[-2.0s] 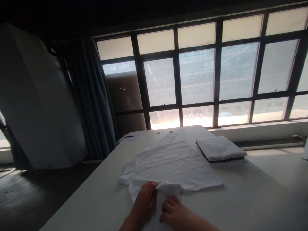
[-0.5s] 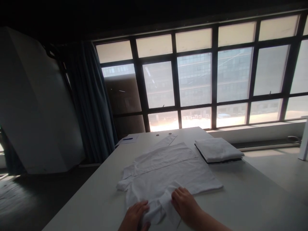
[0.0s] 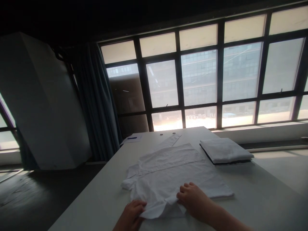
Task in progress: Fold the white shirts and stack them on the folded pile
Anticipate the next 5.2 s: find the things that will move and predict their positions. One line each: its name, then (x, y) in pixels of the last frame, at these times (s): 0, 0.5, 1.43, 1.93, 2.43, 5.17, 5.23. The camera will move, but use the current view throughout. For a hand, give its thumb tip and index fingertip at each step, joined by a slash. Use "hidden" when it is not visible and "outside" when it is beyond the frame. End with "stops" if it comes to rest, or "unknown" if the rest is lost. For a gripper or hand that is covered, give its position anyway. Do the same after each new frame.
white long-sleeved shirt: (171, 176) (168, 179) (172, 189) (172, 190) (172, 191) stops
left hand: (145, 218)/(145, 213) (138, 201)/(139, 207) (128, 204)/(121, 218) (167, 230)/(167, 225) (166, 223)/(160, 223) unknown
right hand: (180, 203)/(180, 204) (172, 151)/(170, 156) (185, 195)/(180, 183) (194, 177)/(197, 168) (188, 173)/(189, 176) outside outside

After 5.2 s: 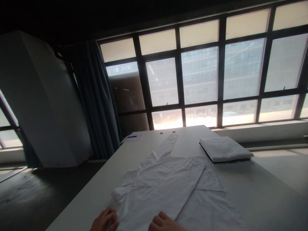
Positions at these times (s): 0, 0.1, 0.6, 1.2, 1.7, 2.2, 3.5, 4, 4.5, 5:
white long-sleeved shirt: (171, 191) (171, 191) (171, 191) (170, 191) (169, 191) (171, 195) (180, 200) (182, 202) stops

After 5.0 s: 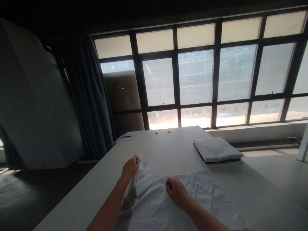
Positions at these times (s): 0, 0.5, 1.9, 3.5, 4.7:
white long-sleeved shirt: (174, 204) (172, 207) (166, 201) (163, 197) (162, 197)
left hand: (139, 161)/(139, 162) (141, 165)/(144, 164) (126, 179)/(127, 180) unknown
right hand: (168, 186)/(167, 188) (173, 170)/(170, 176) (175, 230)/(167, 228) outside (213, 230)/(205, 225)

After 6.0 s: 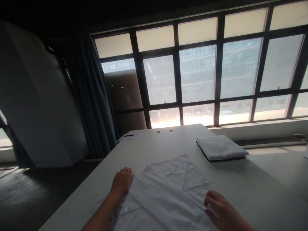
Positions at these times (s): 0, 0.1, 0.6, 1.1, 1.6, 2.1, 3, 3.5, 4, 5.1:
white long-sleeved shirt: (163, 196) (162, 196) (164, 193) (167, 188) (168, 189) (167, 188) (164, 183) (164, 182) (163, 183) (164, 184)
left hand: (132, 175)/(133, 174) (147, 181)/(146, 176) (161, 176)/(158, 169) (172, 174)/(171, 170) (171, 230)/(179, 214) (126, 227)/(135, 213) (117, 203)/(120, 202) (119, 195)/(120, 202) (120, 198)/(119, 208) (157, 184)/(157, 189)
right hand: (208, 211)/(206, 210) (204, 217)/(198, 205) (200, 207)/(194, 188) (202, 188)/(199, 177) (195, 228)/(184, 200) (214, 224)/(195, 211) (217, 187)/(216, 191) (212, 179)/(213, 182) (213, 180)/(215, 183) (215, 180)/(215, 182)

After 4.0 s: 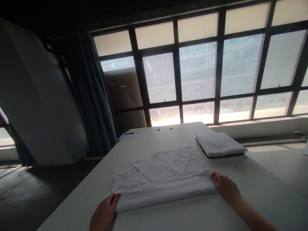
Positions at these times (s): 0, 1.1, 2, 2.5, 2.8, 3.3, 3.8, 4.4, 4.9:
left hand: (120, 193)/(119, 202) (157, 180)/(156, 184) (154, 179)/(156, 179) (171, 199)/(172, 182) (175, 202)/(173, 180) (159, 196)/(155, 180) (131, 187)/(126, 198) (121, 197)/(117, 201) (137, 186)/(140, 184)
right hand: (212, 175)/(213, 179) (213, 176)/(213, 178) (214, 178)/(213, 177) (216, 178)/(213, 179) (196, 190)/(189, 186) (190, 189)/(186, 176) (199, 185)/(196, 173) stops

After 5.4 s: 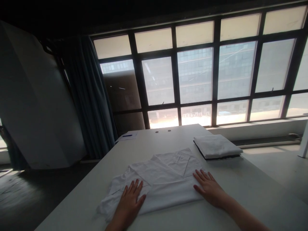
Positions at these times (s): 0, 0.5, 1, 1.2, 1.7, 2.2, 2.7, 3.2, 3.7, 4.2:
white long-sleeved shirt: (160, 184) (166, 195) (171, 205) (170, 204) (171, 200) (170, 198) (170, 203) stops
left hand: (144, 195)/(142, 182) (130, 207)/(129, 198) (130, 195)/(131, 188) (130, 198)/(132, 192) (130, 189)/(131, 188) (132, 177)/(132, 179) (126, 197)/(125, 195) (159, 202)/(164, 198) (154, 204)/(159, 200) (160, 196)/(161, 201)
right hand: (194, 187)/(193, 174) (208, 202)/(207, 192) (203, 184)/(200, 175) (203, 185)/(199, 177) (199, 176)/(197, 173) (202, 165)/(201, 165) (212, 185)/(210, 186) (219, 193)/(213, 191) (216, 196)/(216, 198) (214, 191)/(220, 200)

